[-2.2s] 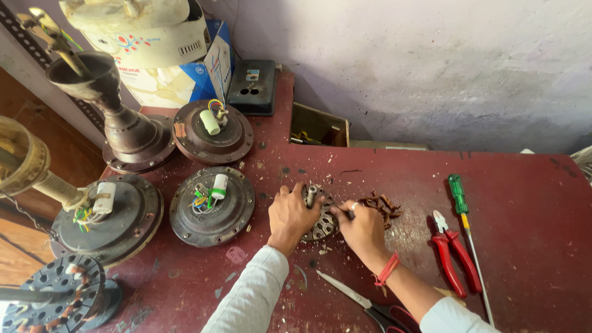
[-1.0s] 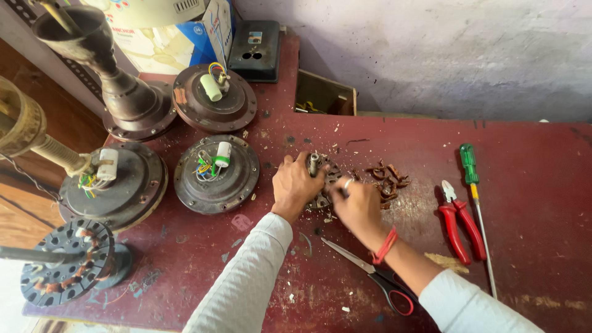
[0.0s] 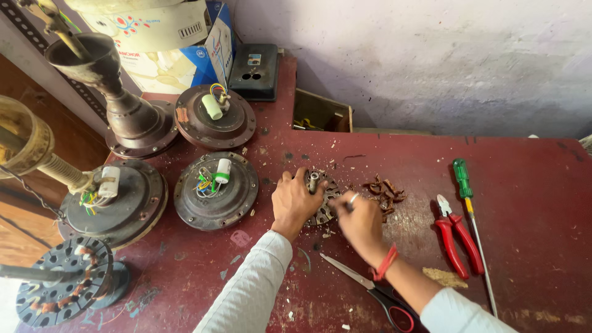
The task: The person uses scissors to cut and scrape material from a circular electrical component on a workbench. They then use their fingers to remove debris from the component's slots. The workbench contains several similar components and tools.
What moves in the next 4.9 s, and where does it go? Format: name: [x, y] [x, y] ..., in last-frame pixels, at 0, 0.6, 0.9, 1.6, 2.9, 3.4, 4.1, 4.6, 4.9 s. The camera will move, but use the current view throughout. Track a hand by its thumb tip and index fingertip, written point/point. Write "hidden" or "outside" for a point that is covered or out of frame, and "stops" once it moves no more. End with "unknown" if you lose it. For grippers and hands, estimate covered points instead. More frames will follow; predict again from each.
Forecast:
small dark scraping blade: [342, 204] [346, 200] [346, 197] [337, 208] [344, 194] [343, 202] [363, 199] [346, 205] [344, 196]
left hand: [325, 184]/[302, 170] [326, 184]/[302, 171] [325, 183]/[301, 170] [326, 184]/[303, 169] [325, 184]/[303, 171] [327, 183]/[303, 170] [322, 206]/[283, 179] [322, 230]/[291, 172] [329, 225]/[295, 169]
right hand: [334, 205]/[333, 208] [334, 203]/[337, 207] [337, 202]/[339, 205] [332, 205]/[333, 207] [336, 200]/[338, 202] [335, 199]/[337, 205] [350, 198]/[354, 201] [332, 206]/[337, 206] [334, 195]/[338, 196]

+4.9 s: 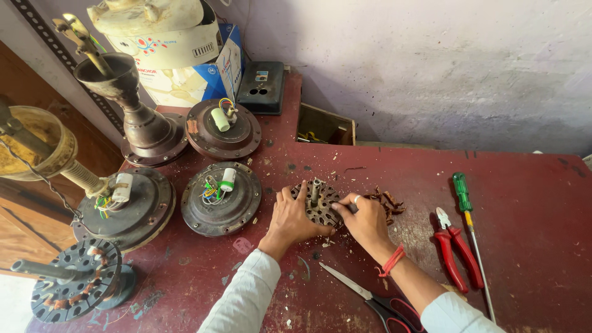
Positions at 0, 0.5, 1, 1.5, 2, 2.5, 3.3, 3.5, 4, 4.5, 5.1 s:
small dark scraping blade: [347, 207] [338, 219] [342, 219] [344, 209] [346, 203] [350, 202] [351, 201] [346, 212] [343, 218] [340, 225] [349, 209]
right hand: [336, 206]/[340, 208] [332, 213]/[336, 216] [341, 214]/[336, 214] [339, 209]/[337, 211] [339, 208]/[341, 211] [340, 209]/[343, 213] [342, 207]/[344, 211] [337, 212]/[339, 218] [336, 213]/[334, 215] [335, 217]/[333, 218] [338, 211]/[339, 215]

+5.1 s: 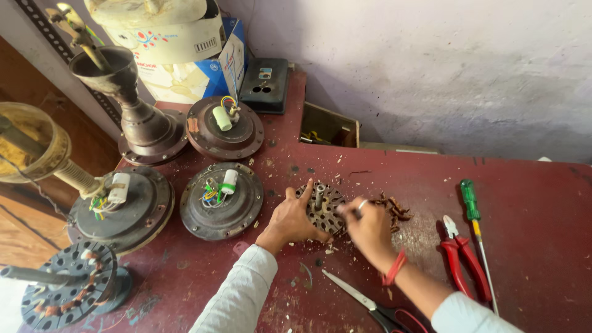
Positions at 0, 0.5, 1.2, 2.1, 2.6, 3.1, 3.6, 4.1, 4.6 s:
small dark scraping blade: [352, 212] [346, 219] [345, 217] [337, 229] [336, 228] [398, 209] [404, 220] [365, 218] [352, 226]
left hand: [327, 243]/[304, 177] [327, 241]/[305, 176] [322, 244]/[310, 176] [319, 246]/[312, 177] [320, 244]/[311, 177] [337, 240]/[302, 180] [328, 197]/[326, 187] [325, 201]/[313, 194] [329, 201]/[312, 183]
right hand: [340, 214]/[341, 218] [341, 216]/[338, 220] [342, 213]/[339, 216] [334, 218]/[334, 220] [333, 219]/[335, 222] [383, 205]/[386, 212] [390, 216]/[391, 222] [350, 217]/[352, 220] [341, 224]/[344, 226]

